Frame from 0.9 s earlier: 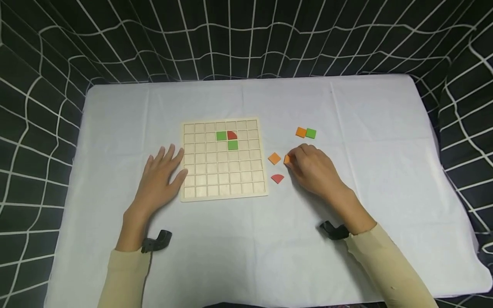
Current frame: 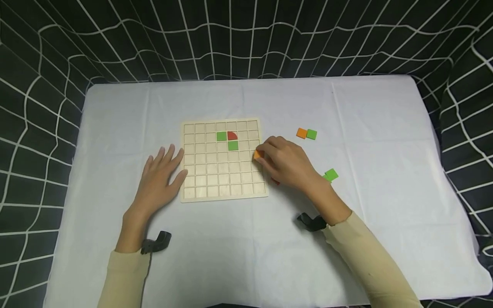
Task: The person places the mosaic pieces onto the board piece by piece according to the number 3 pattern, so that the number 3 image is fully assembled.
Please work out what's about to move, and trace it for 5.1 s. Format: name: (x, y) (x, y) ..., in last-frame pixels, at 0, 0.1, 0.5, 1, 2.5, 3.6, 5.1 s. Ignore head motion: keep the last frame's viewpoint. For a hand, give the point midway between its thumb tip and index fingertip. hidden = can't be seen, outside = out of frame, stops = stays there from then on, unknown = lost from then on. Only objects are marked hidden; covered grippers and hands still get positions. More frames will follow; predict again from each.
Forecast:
orange square mosaic tile: (257, 156) (255, 156) (241, 156) (231, 157) (233, 157) (232, 157) (209, 136)
right hand: (267, 156) (265, 156) (251, 156) (243, 158) (244, 156) (244, 157) (225, 137)

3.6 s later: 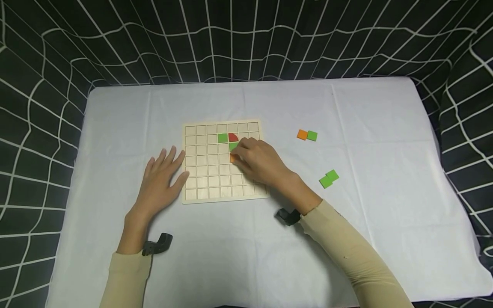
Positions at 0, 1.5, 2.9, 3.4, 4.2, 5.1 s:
orange square mosaic tile: (233, 158) (211, 138) stops
right hand: (245, 158) (226, 138) (226, 150) (260, 147) (287, 168) (296, 162)

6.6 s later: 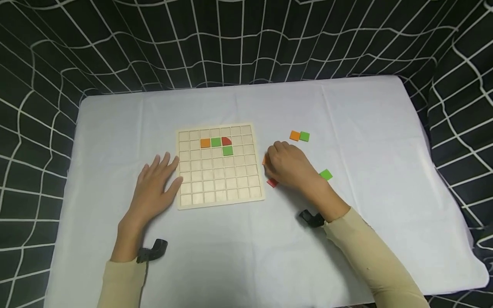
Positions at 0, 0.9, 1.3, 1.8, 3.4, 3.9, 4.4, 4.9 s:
orange square mosaic tile: (265, 160) (262, 158) (244, 155) (229, 161) stops
right hand: (281, 161) (272, 159) (254, 157) (241, 160) stops

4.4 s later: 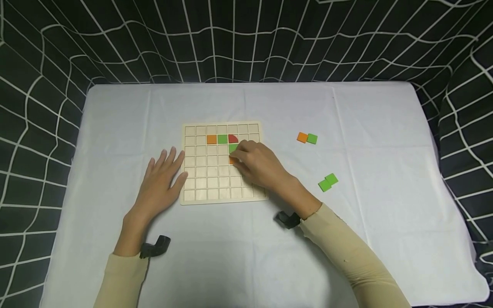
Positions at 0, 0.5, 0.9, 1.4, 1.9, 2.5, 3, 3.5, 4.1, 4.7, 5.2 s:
green square mosaic tile: (324, 185) (324, 185) (324, 185) hidden hidden (325, 187) (325, 185) (322, 183) (313, 178) (290, 167) (254, 163)
right hand: (245, 160) (245, 161) (267, 162) (299, 170) (322, 184) (326, 185) (327, 185) (326, 182) (318, 177) (297, 168) (264, 163)

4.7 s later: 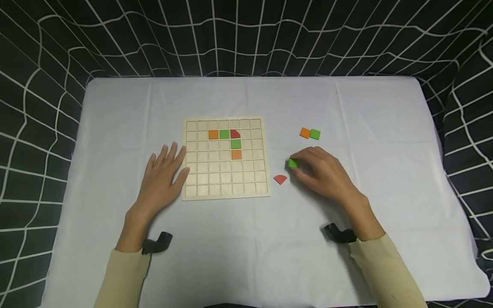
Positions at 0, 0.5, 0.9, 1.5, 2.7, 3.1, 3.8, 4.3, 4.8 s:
green square mosaic tile: (293, 163) (256, 159) (244, 158) (227, 154) stops
right hand: (299, 164) (266, 159) (254, 159) (240, 156) (237, 156) (237, 156) (238, 157) (239, 157) (266, 148)

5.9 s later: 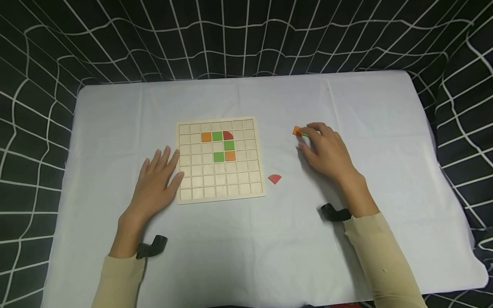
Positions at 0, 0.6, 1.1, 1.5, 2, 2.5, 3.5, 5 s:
green square mosaic tile: hidden hidden (333, 171) (332, 171) (330, 169) (312, 165) (249, 168) (229, 166)
right hand: (306, 139) (322, 156) (334, 168) (335, 171) (334, 168) (316, 164) (258, 167) (241, 165)

